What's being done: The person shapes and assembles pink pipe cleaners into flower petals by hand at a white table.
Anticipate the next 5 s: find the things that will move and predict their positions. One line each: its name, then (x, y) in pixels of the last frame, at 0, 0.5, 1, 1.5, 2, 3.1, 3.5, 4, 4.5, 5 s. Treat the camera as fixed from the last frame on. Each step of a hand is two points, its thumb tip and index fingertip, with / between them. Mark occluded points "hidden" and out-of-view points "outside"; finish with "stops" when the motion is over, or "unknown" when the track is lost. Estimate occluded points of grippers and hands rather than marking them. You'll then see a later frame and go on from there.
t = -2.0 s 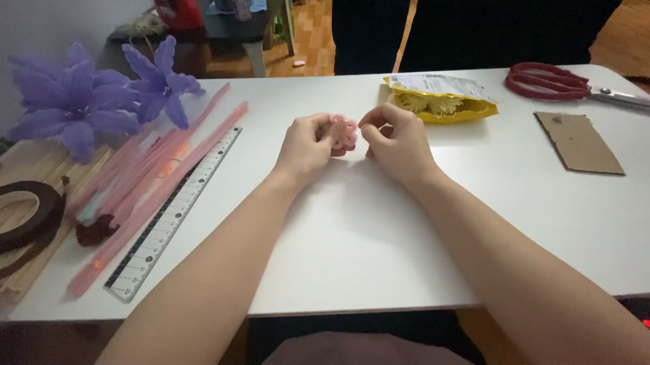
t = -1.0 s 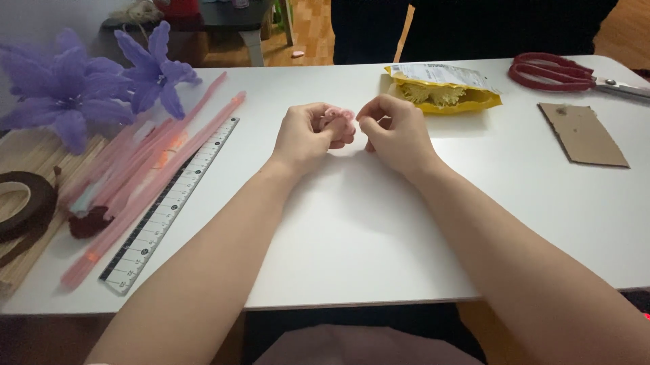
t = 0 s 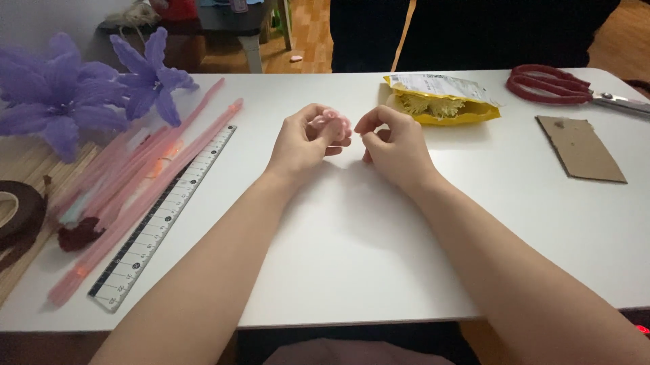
left hand: (342, 120)/(346, 120) (341, 126)/(345, 131) (350, 130)/(351, 124) (343, 122)/(349, 127) (347, 124)/(352, 117) (336, 125)/(347, 133) (344, 117)/(340, 116) (336, 117)/(345, 122) (336, 121)/(336, 114) (348, 119)/(342, 121)
right hand: (369, 137)/(358, 130) (366, 138)/(357, 133) (379, 133)/(364, 121) (381, 130)/(366, 123) (381, 131)/(364, 130) (373, 136)/(359, 138) (372, 137)/(358, 138) (372, 137)/(358, 139) (373, 137)/(359, 138) (357, 127)/(356, 129)

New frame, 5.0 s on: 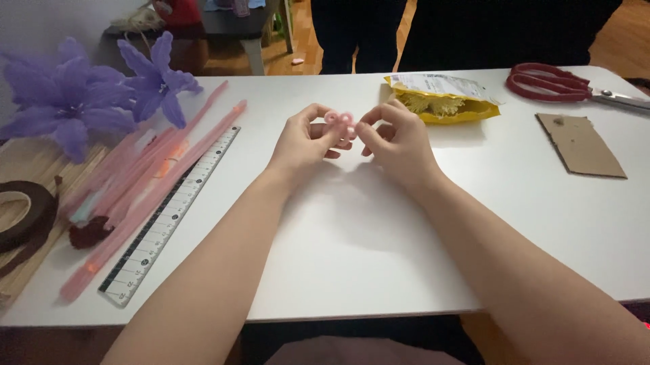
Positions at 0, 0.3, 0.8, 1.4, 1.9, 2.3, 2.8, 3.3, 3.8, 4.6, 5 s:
small pink pipe cleaner flower: (340, 127) (338, 128) (340, 129) (343, 129) (343, 129) (339, 130) (325, 120) (332, 127) (342, 128) stops
left hand: (349, 118)/(344, 120) (348, 118)/(348, 120) (351, 124)/(351, 121) (354, 126)/(351, 118) (351, 122)/(353, 119) (347, 125)/(349, 121) (331, 116)/(335, 114) (339, 123)/(347, 129) (351, 127)/(350, 123) stops
right hand: (359, 125)/(358, 128) (351, 136)/(350, 136) (359, 124)/(355, 125) (350, 141)/(353, 136) (348, 134)/(353, 124) (353, 131)/(355, 126) (356, 138)/(354, 134) (357, 135)/(355, 135) (352, 134)/(356, 131) (361, 132)/(354, 125) (351, 132)/(353, 135)

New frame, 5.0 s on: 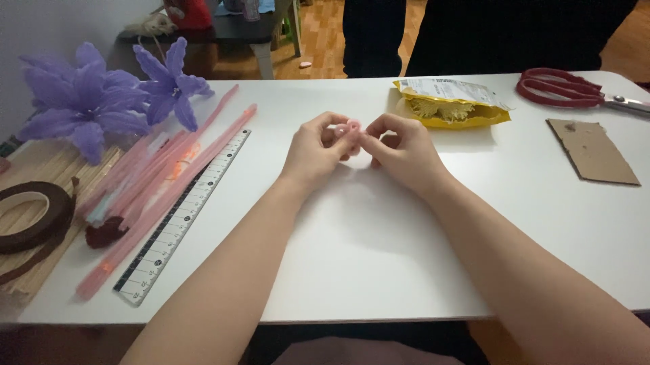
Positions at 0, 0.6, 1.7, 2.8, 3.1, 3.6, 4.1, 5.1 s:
small pink pipe cleaner flower: (348, 136) (352, 145) (350, 137) (354, 140) (356, 132) (351, 136) (353, 127) (364, 134)
left hand: (363, 132)/(358, 127) (364, 152)/(365, 145) (361, 133)/(361, 129) (365, 136)/(366, 137) (363, 126)/(362, 127) (364, 137)/(362, 128) (322, 90)/(357, 113) (365, 123)/(367, 127)
right hand: (360, 136)/(362, 140) (366, 134)/(368, 137) (364, 131)/(364, 136) (360, 133)/(362, 133) (362, 132)/(365, 133) (367, 131)/(368, 132) (373, 119)/(371, 127) (364, 129)/(363, 123)

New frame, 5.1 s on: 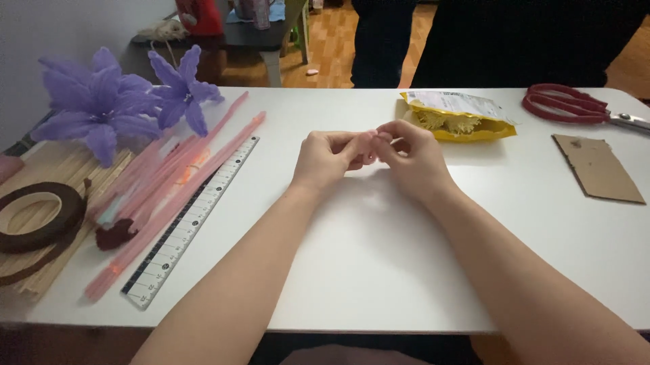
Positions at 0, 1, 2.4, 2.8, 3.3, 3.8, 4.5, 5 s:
small pink pipe cleaner flower: (373, 144) (381, 142) (379, 140) (380, 136) stops

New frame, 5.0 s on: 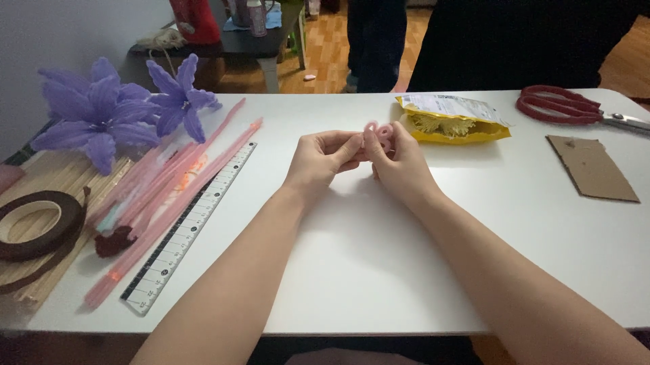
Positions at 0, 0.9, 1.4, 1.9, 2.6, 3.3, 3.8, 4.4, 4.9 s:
small pink pipe cleaner flower: (377, 138) (378, 135) (375, 138) (366, 148) (357, 145) (354, 143) (353, 150) stops
left hand: (369, 136)/(369, 136) (374, 138)/(372, 135) (375, 141)/(369, 133) (368, 153)/(364, 141) (365, 137)/(366, 135) (365, 138)/(363, 134) (364, 149)/(365, 146) (363, 144)/(363, 145) (359, 139)/(355, 145)
right hand: (366, 130)/(372, 144) (366, 126)/(374, 142) (369, 133)/(369, 135) (367, 142)/(366, 144) (365, 141)/(371, 148) (363, 144)/(370, 147) (364, 147)/(369, 149) (364, 149)/(368, 156) (365, 150)/(366, 161)

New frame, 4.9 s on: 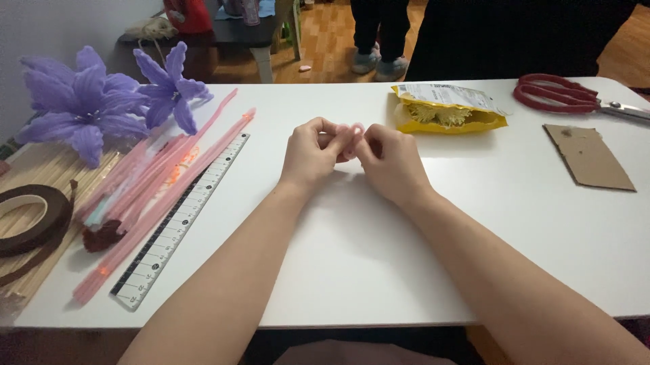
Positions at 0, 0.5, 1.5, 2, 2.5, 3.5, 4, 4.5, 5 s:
right hand: (359, 141)/(360, 152) (359, 137)/(361, 150) (359, 139)/(365, 145) (362, 139)/(365, 149) (352, 139)/(352, 158) stops

